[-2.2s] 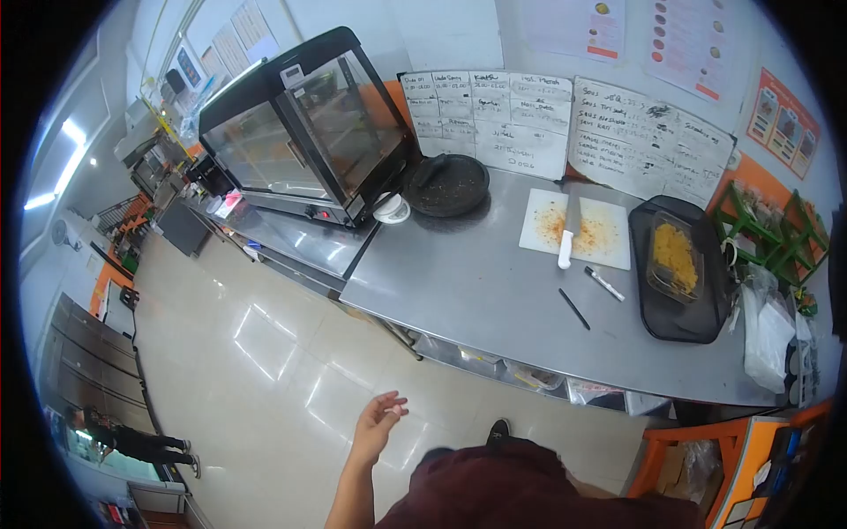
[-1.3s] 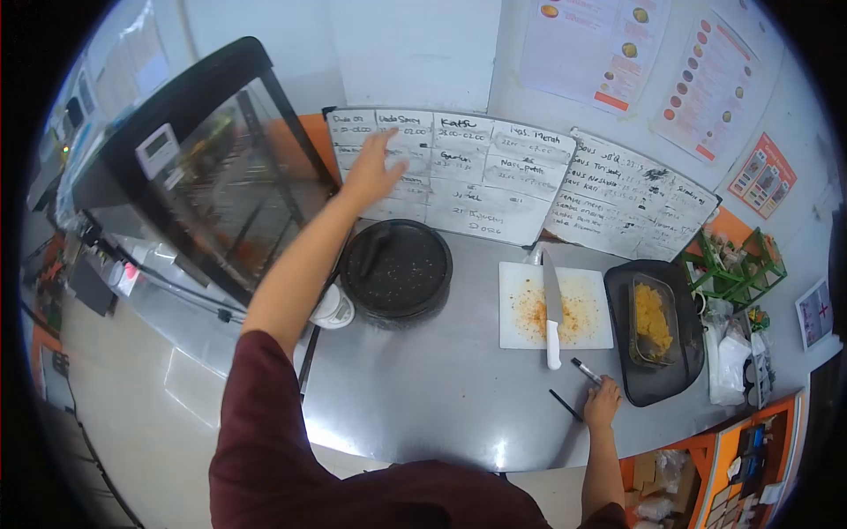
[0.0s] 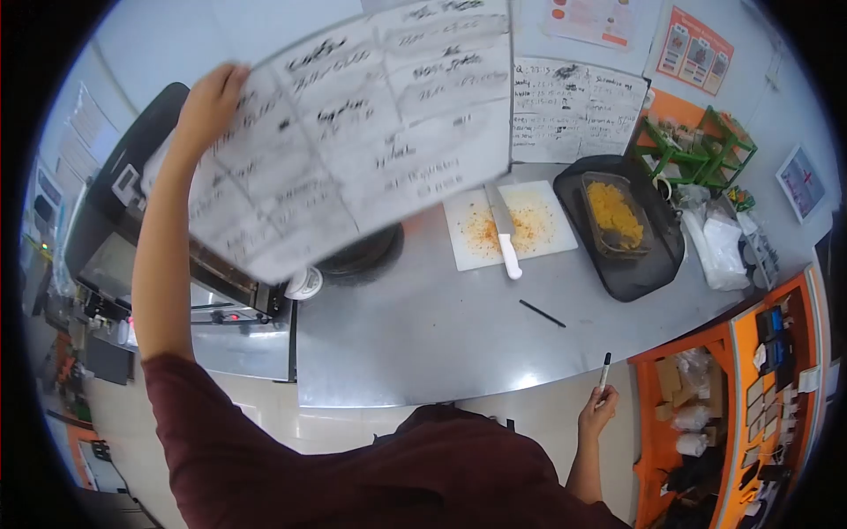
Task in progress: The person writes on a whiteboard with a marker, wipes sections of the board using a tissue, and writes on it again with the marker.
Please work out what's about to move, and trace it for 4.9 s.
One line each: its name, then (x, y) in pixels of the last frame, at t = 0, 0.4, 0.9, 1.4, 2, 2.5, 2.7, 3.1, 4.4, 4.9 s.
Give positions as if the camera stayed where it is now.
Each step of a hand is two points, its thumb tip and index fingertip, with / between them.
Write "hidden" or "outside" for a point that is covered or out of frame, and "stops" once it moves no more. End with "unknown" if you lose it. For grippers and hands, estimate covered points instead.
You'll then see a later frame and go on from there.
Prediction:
whiteboard with handwritten grid: (331, 148) (370, 361) (397, 382) (384, 384) stops
white marker: (603, 380) (591, 398) (556, 440) (482, 480) (384, 490) hidden hidden hidden (357, 362) (358, 361)
black marker cap: (607, 358) (590, 379) (558, 421) (464, 452) (316, 435) (238, 410) (260, 350) (274, 332) stops
left hand: (246, 71)/(238, 79) (281, 318)/(276, 328) (337, 324)/(333, 329) (328, 377)/(335, 367) (325, 485)/(331, 488) (221, 406)/(237, 414) (245, 353)/(254, 357) (262, 338)/(260, 339) (268, 335)/(264, 336) (268, 335)/(264, 335)
right hand: (598, 388)/(603, 388) (591, 409)/(595, 407) (544, 454)/(549, 452) (459, 493)/(467, 491) (335, 479)/(349, 485) (472, 499)/(471, 498) (425, 508)/(439, 510) (386, 507)/(386, 507) (314, 356)/(320, 355) (316, 355)/(322, 356)

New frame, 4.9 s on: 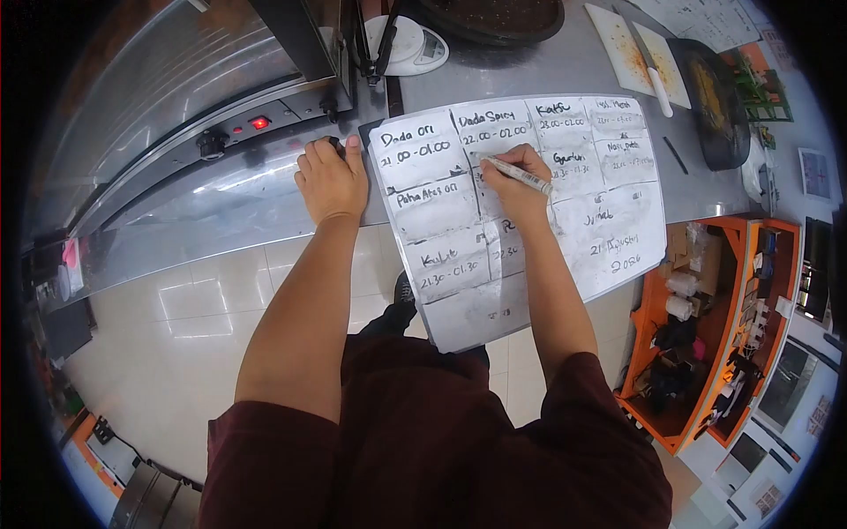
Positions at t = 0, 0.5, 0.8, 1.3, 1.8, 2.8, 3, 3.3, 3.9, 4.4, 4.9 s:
white marker: (517, 173) (524, 174) (522, 176) (527, 176) (542, 169) (532, 170) (533, 173) (534, 170) (538, 172) (568, 176) (643, 236)
right hand: (484, 164)/(500, 165) (489, 163)/(506, 165) (488, 165)/(505, 168) (494, 165)/(510, 170) (505, 157)/(521, 159) (498, 159)/(512, 162) (497, 162)/(513, 166) (499, 159)/(514, 163) (506, 157)/(521, 163) (532, 153)/(544, 157) (640, 219)/(641, 218)

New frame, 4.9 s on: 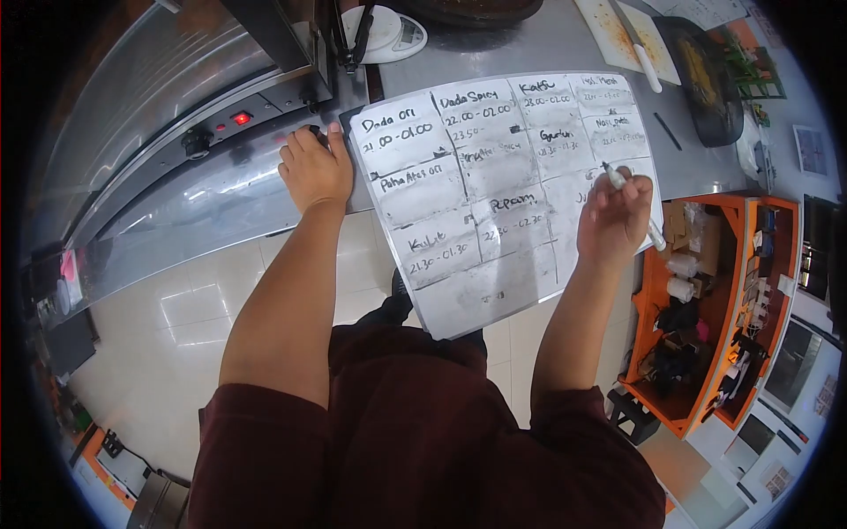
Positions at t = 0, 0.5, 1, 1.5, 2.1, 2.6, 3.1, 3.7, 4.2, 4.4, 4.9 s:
white marker: (635, 205) (656, 253) (591, 185) (536, 144) (538, 143) (539, 147) (539, 147) (542, 143) (617, 300) (590, 368) (607, 434)
black marker cap: (318, 132) (318, 132) (318, 132) (318, 133) (318, 132) (317, 132) (317, 131) (318, 132) (401, 239) (446, 296) (547, 422)
left hand: (336, 125)/(312, 136) (335, 126)/(312, 135) (336, 126)/(313, 135) (336, 124)/(311, 135) (335, 125)/(312, 135) (336, 126)/(312, 135) (336, 126)/(311, 135) (336, 125)/(311, 135) (324, 129)/(312, 134) (301, 148)/(316, 153) (541, 429)/(555, 413)
right hand: (631, 187)/(632, 187) (661, 244)/(656, 239) (560, 168)/(572, 159) (498, 133)/(514, 138) (504, 129)/(517, 137) (507, 132)/(522, 141) (511, 132)/(524, 141) (514, 126)/(526, 136) (604, 277)/(609, 270) (573, 350)/(584, 341) (583, 437)/(593, 428)

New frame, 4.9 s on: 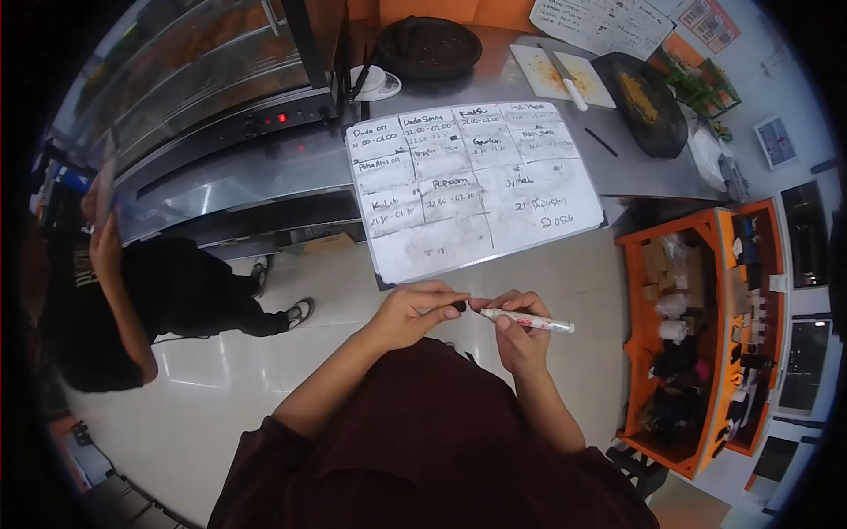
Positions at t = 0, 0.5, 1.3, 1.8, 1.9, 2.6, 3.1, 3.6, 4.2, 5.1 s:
whiteboard with handwritten grid: (474, 180) (474, 180) (474, 180) (474, 180) (474, 180) (502, 152) outside outside outside outside
white marker: (527, 320) (591, 398) (554, 354) (561, 354) (562, 355) (630, 188) (655, 73) (560, 14) (542, 13) (549, 93)
black marker cap: (459, 305) (554, 380) hidden hidden hidden hidden hidden hidden hidden (559, 119)
left hand: (454, 314)/(466, 295) (555, 384)/(560, 374) (527, 330)/(519, 292) (348, 172)/(329, 173) (344, 173)/(331, 185) (342, 134)/(365, 142) outside outside outside (489, 113)/(476, 113)
right hand: (498, 320)/(507, 310) (562, 396)/(573, 387) (550, 357)/(550, 369) (534, 370)/(528, 379) (552, 350)/(545, 359) (622, 189)/(617, 201) (641, 66)/(633, 68) (558, 6)/(555, 13) (534, 12)/(535, 23) (554, 100)/(546, 99)

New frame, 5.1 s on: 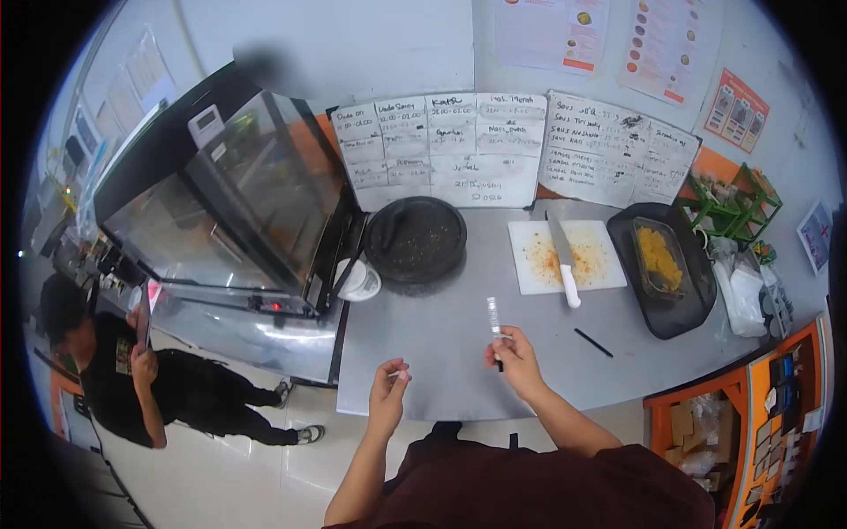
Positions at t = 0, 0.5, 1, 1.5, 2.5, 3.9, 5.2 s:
whiteboard with handwritten grid: (437, 152) (437, 152) (424, 142) (429, 134) (443, 417) (421, 403) (421, 403)
white marker: (495, 331) (466, 394) (479, 92) (475, 78) (493, 305) (446, 399) (444, 398)
black marker cap: (500, 365) hidden hidden hidden hidden (311, 354) (307, 353)
left hand: (404, 373)/(402, 363) (450, 416)/(450, 430) (347, 335)/(366, 351) (335, 315)/(348, 332) (314, 443)/(332, 442) (292, 335)/(291, 342) (298, 344)/(296, 348)
right hand: (496, 343)/(493, 337) (459, 400)/(459, 393) (477, 96)/(481, 91) (485, 79)/(480, 77) (489, 319)/(492, 307) (425, 395)/(435, 394) (422, 393)/(431, 394)

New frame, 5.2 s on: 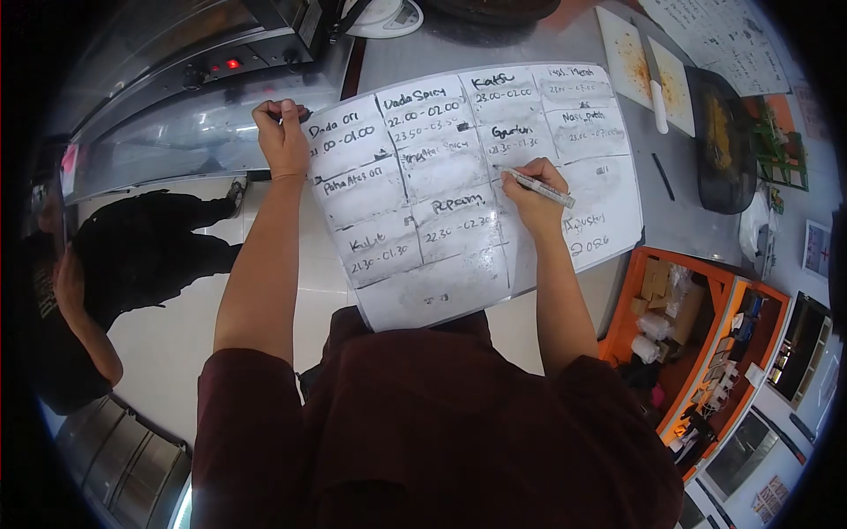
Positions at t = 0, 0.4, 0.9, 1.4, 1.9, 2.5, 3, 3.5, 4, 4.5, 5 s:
white marker: (540, 188) (539, 191) (542, 185) (552, 189) (543, 190) (549, 187) (545, 192) (549, 191) (548, 188) (550, 192) (557, 190)
right hand: (505, 175)/(520, 178) (505, 178)/(520, 182) (508, 173)/(522, 178) (513, 174)/(528, 180) (512, 175)/(527, 181) (516, 170)/(530, 176) (514, 176)/(529, 183) (516, 175)/(530, 181) (516, 169)/(529, 177) (519, 174)/(533, 181) (525, 170)/(537, 176)

